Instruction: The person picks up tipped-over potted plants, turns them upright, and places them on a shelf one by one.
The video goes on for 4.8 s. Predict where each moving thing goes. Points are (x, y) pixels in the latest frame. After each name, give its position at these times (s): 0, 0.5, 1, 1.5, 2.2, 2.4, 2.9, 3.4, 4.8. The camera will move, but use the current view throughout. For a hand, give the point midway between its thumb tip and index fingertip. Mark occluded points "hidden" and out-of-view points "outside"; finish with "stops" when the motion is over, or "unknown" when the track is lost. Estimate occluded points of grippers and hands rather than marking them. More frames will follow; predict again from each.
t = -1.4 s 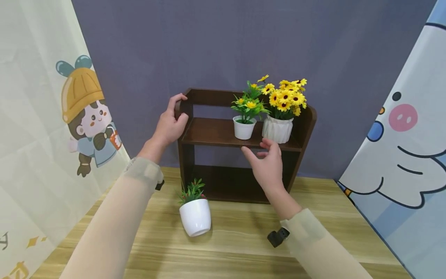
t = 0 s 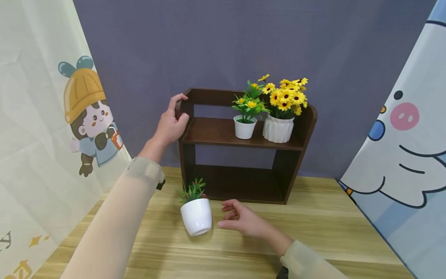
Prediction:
right hand: (222, 215) (209, 215) (203, 214) (198, 214) (204, 216) (207, 218) stops

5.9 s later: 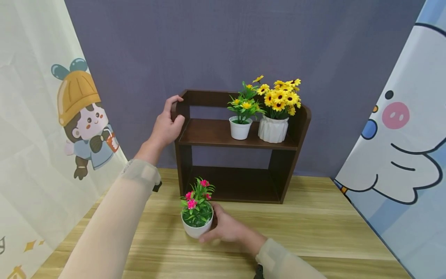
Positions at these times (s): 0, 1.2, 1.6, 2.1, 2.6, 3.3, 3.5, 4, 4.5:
pink-flowered plant in a smooth white pot: (197, 217) (197, 216) (199, 214) (206, 203) (211, 176) (209, 139) (209, 133) (208, 128) (207, 125)
right hand: (204, 222) (200, 220) (203, 219) (211, 207) (215, 180) (213, 144) (213, 138) (211, 133) (207, 130)

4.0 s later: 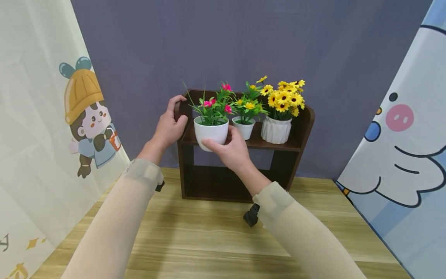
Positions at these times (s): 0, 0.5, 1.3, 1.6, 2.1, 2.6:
pink-flowered plant in a smooth white pot: (211, 128) (210, 125) (208, 120) stops

